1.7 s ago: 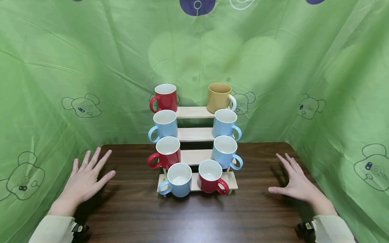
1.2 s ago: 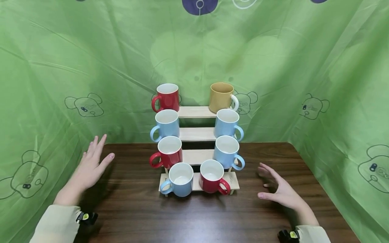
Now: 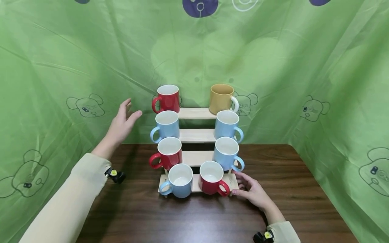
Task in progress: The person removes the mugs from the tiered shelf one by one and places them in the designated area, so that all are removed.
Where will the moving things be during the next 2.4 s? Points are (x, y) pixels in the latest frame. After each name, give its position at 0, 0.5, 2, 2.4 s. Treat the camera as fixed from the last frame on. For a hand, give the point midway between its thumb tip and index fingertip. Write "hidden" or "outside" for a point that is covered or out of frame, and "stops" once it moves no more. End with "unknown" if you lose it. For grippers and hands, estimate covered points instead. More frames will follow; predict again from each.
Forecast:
red mug with white interior: (168, 99) (168, 99) (168, 98) (160, 93)
left hand: (133, 104) (155, 93) (165, 93) (157, 87)

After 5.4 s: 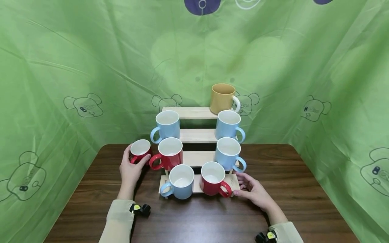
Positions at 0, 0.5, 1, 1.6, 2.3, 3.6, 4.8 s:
left hand: (139, 150) (141, 152) (142, 151) (140, 155) (133, 169) (160, 183) (162, 186)

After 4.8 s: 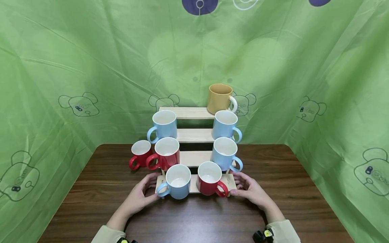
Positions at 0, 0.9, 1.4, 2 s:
right hand: (231, 183) (250, 137) (246, 107) (233, 92)

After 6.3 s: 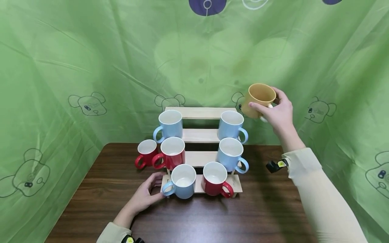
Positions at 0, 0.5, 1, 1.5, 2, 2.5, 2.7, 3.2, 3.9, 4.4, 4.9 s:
yellow mug with white handle: (259, 101) (263, 108) (266, 117) (264, 130) (262, 136) (259, 141) (258, 143) (255, 147) (253, 149) stops
right hand: (260, 94) (265, 101) (269, 112) (267, 125) (264, 132) (261, 138) (260, 140) (256, 144) (253, 147) stops

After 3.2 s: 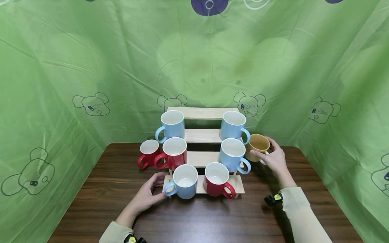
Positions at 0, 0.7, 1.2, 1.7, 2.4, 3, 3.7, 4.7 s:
right hand: (259, 144) (255, 147) (255, 148) (255, 148) (255, 148) (256, 148) (261, 147) (261, 152)

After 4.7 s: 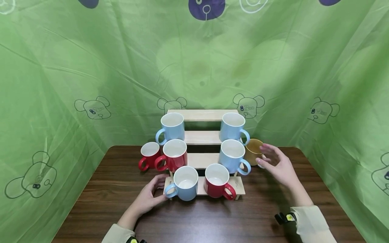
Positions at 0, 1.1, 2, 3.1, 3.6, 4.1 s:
right hand: (260, 153) (254, 135) (238, 119) (233, 121) (233, 121) (236, 120)

